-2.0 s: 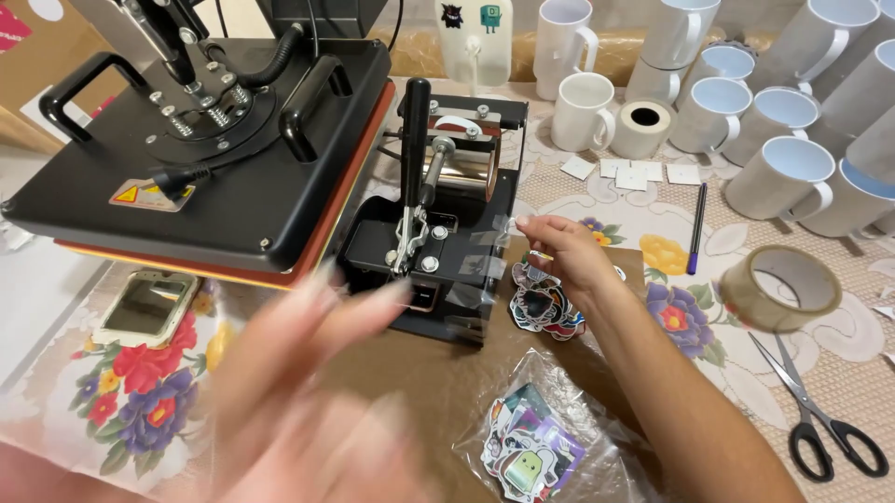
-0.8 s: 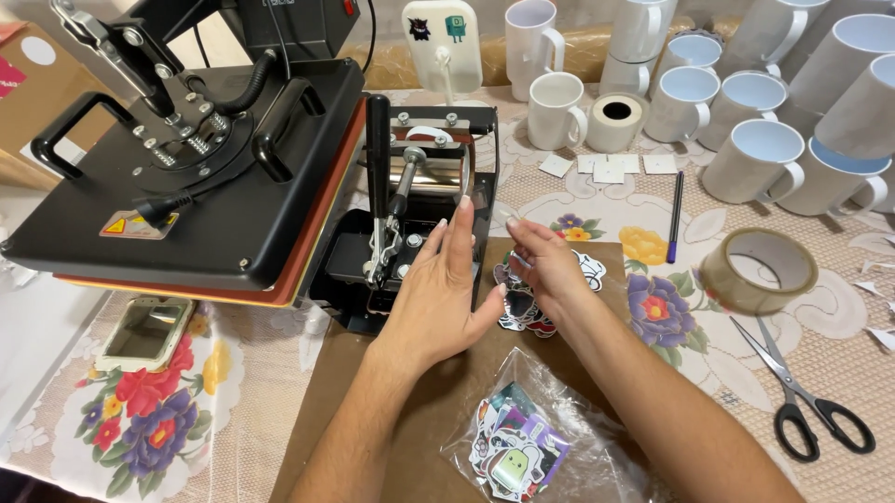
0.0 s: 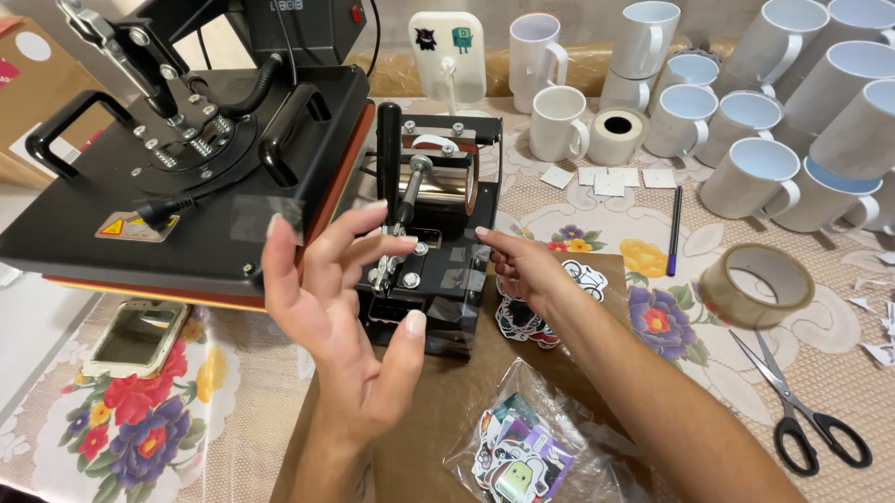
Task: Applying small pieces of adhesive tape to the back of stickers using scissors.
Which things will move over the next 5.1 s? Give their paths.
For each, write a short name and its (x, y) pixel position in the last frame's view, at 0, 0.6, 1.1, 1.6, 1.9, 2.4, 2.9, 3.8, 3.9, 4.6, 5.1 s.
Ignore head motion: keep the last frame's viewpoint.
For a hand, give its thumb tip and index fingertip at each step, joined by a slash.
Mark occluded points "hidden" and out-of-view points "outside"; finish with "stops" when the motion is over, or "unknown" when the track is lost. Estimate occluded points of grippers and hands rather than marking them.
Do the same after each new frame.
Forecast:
black-handled scissors: (789, 398) (789, 398) (789, 398) (789, 398) (789, 398) (788, 400) (793, 466) outside outside (727, 501) (717, 467)
small piece of clear tape: (266, 219) (621, 373) (697, 424) (710, 442) (677, 410) (662, 399) (695, 431) (700, 435) (700, 435) (688, 428) (614, 273)
left hand: (408, 312)/(282, 229) (596, 411)/(596, 399) (678, 447)/(678, 410) (695, 462)/(686, 443) (676, 423)/(667, 420) (650, 408)/(646, 398) (677, 442)/(674, 431) (683, 439)/(690, 426) (683, 438)/(691, 427) (678, 439)/(673, 426) (650, 424)/(604, 273)
right hand: (477, 230)/(498, 244) (681, 361)/(643, 337) (713, 447)/(723, 438) (744, 466)/(737, 450) (768, 419)/(767, 384) (791, 445)/(798, 403) outside/(773, 440) outside outside outside/(703, 496) (761, 469)/(753, 451)

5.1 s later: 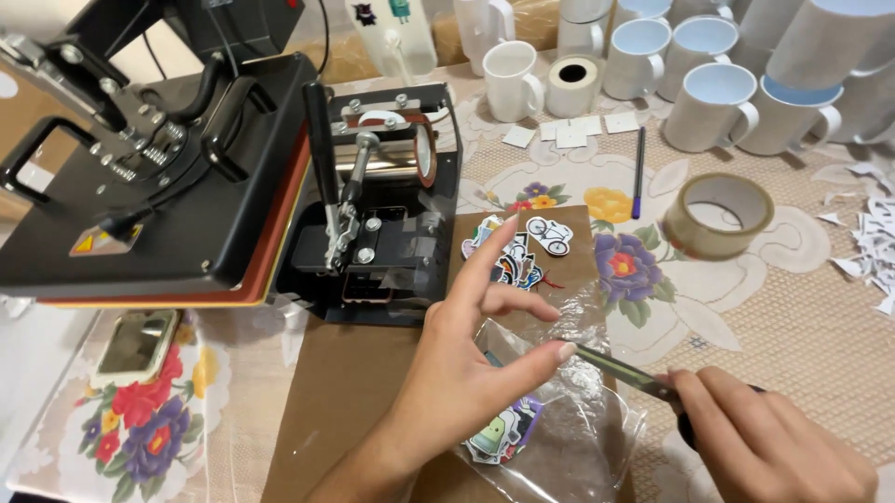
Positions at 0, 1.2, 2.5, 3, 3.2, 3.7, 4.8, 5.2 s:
black-handled scissors: (654, 388) (635, 341) stops
bicycle sticker: (550, 235) (550, 238) (537, 282) (537, 302) (564, 314) (541, 367) stops
small piece of clear tape: (517, 212) (503, 231) (474, 194) (441, 180) (414, 174) (572, 312) (580, 337) (557, 315)
left hand: (564, 351)/(511, 214) (549, 331)/(495, 237) (544, 297)/(469, 199) (549, 314)/(438, 184) (503, 276)/(421, 184) (520, 336)/(570, 315) (561, 332)/(556, 310) (553, 316)/(550, 319)
right hand: (696, 384)/(689, 369) (562, 282)/(553, 257) (595, 304)/(573, 281) (606, 313)/(583, 297) (635, 320)/(610, 303) (611, 347)/(611, 315) (607, 339)/(608, 340) (608, 341)/(601, 318)

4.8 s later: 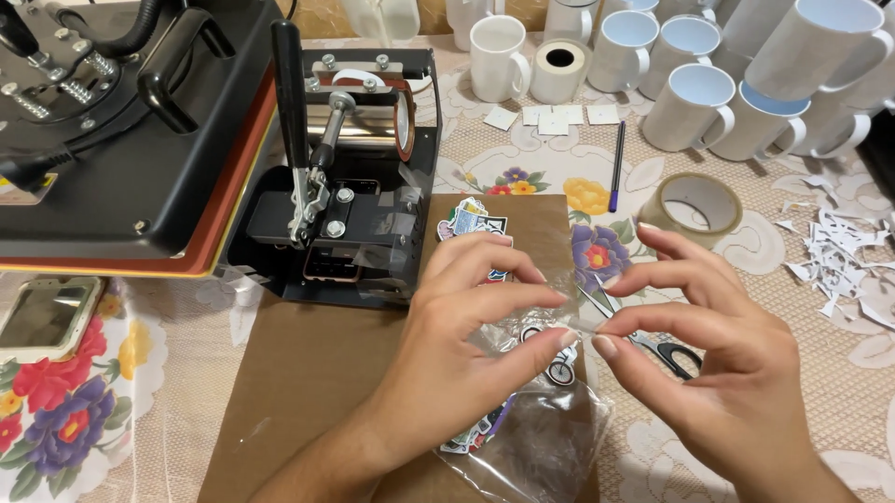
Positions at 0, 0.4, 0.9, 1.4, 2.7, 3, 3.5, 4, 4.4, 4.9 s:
black-handled scissors: (640, 337) (640, 337) (636, 340) (644, 409) (620, 409) (645, 394) (627, 396) (639, 330) (567, 340) (567, 340)
small piece of clear tape: (580, 330) (559, 306) (557, 292) (601, 330) (610, 348) (546, 207) (559, 237) (405, 171) (350, 186) (268, 218)
left hand: (564, 324)/(560, 300) (555, 307)/(551, 310) (551, 301)/(553, 299) (581, 343)/(596, 326) (590, 348)/(600, 340) (555, 321)/(552, 240) (561, 340)/(555, 242) (456, 267)/(397, 185) (403, 286)/(322, 200) (320, 291)/(212, 243)
right hand: (606, 332)/(607, 334) (603, 334)/(596, 310) (653, 377)/(655, 336) (612, 480)/(621, 442) (579, 447)/(614, 437) (648, 383)/(672, 390) (677, 376)/(663, 371) (644, 368)/(661, 322) (548, 288)/(529, 273) (476, 256)/(472, 228)

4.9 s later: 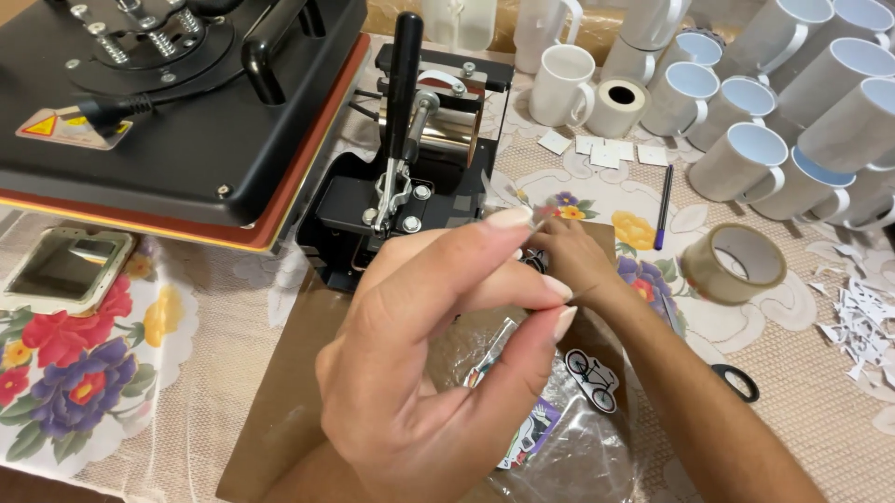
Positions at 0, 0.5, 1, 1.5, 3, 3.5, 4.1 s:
rectangular blue and black sticker: hidden hidden (573, 211) (668, 278) (669, 316) (672, 340) (654, 395)
small piece of clear tape: (538, 215) (540, 210) (546, 200) (630, 225) (628, 202) (565, 136) (700, 317)
left hand: (554, 294)/(498, 232) (547, 287)/(496, 227) (551, 292)/(499, 220) (676, 344)/(634, 231) (670, 333)/(618, 204) (667, 334)/(548, 148) (668, 342)/(685, 316)
right hand: (523, 274)/(520, 246) (550, 258)/(552, 260) (567, 231)/(573, 231) (698, 313)/(750, 259) (687, 358)/(665, 319) (708, 369)/(677, 342) (612, 449)/(625, 383)

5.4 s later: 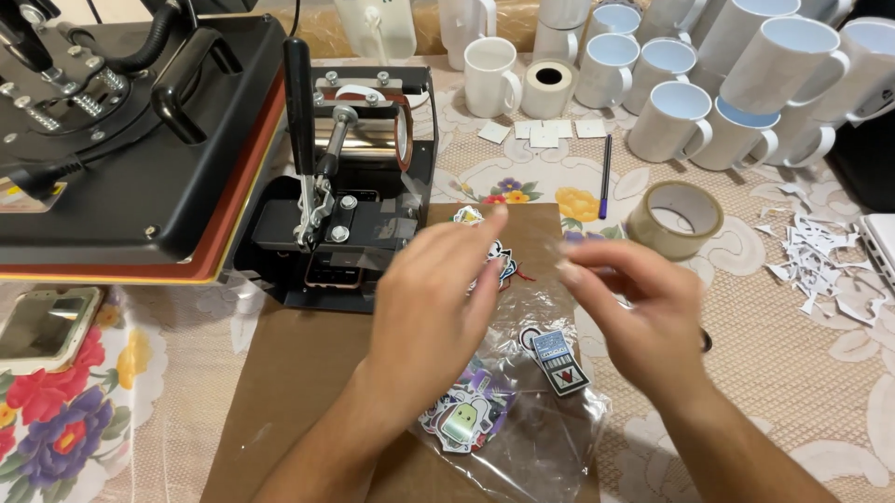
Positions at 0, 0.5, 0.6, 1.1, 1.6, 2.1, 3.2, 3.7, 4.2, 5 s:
small dark rounded sticker: hidden hidden hidden (499, 289) (507, 299) (534, 354) (537, 368) (529, 362) (524, 369) (525, 373)
left hand: (485, 252)/(482, 199) (478, 307)/(464, 276) (476, 296)/(468, 276) (505, 305)/(509, 298) (501, 307)/(506, 289) (525, 369)/(543, 354) (529, 387)/(542, 353) (522, 372)/(535, 348) (537, 391)/(531, 339) (535, 453)/(555, 433)
right hand: (571, 270)/(572, 255) (523, 269)/(524, 235) (517, 283)/(514, 236) (529, 283)/(510, 237) (549, 290)/(551, 249) (542, 377)/(541, 375) (542, 369)/(548, 376) (549, 357)/(553, 378) (539, 379)/(540, 366) (454, 245)/(454, 255)

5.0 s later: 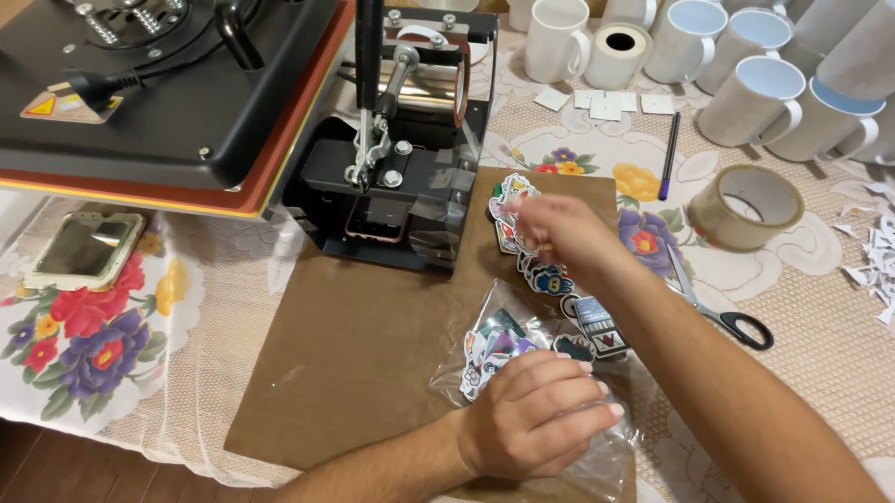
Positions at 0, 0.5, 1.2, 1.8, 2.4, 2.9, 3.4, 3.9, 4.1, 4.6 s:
bicycle sticker: (571, 306) (571, 306) (571, 306) (571, 306) (571, 306) (571, 306) (571, 306) (571, 306) (571, 306) (608, 318)
rectangular blue and black sticker: (598, 327) (598, 327) (598, 327) (598, 327) (598, 327) (598, 327) (598, 327) (598, 327) (599, 321) (646, 319)
small piece of clear tape: (471, 151) (471, 151) (457, 118) (463, 106) (549, 277) (557, 311) (567, 330) (537, 281) (532, 251) (559, 265)
left hand: (588, 428)/(612, 411) (584, 437)/(614, 418) (587, 429)/(614, 423) (586, 434)/(616, 423) (520, 301)/(523, 271) (540, 312)/(539, 305) (558, 334)/(561, 317) (544, 303)/(533, 280) (551, 316)/(522, 250) (563, 352)/(553, 263)
right hand: (508, 210)/(504, 221) (477, 103)/(457, 122) (475, 126)/(464, 124) (482, 116)/(473, 118) (631, 282)/(568, 259) (646, 337)/(584, 301) (666, 360)/(582, 327) (604, 315)/(605, 257) (589, 330)/(586, 268) (624, 328)/(619, 316)

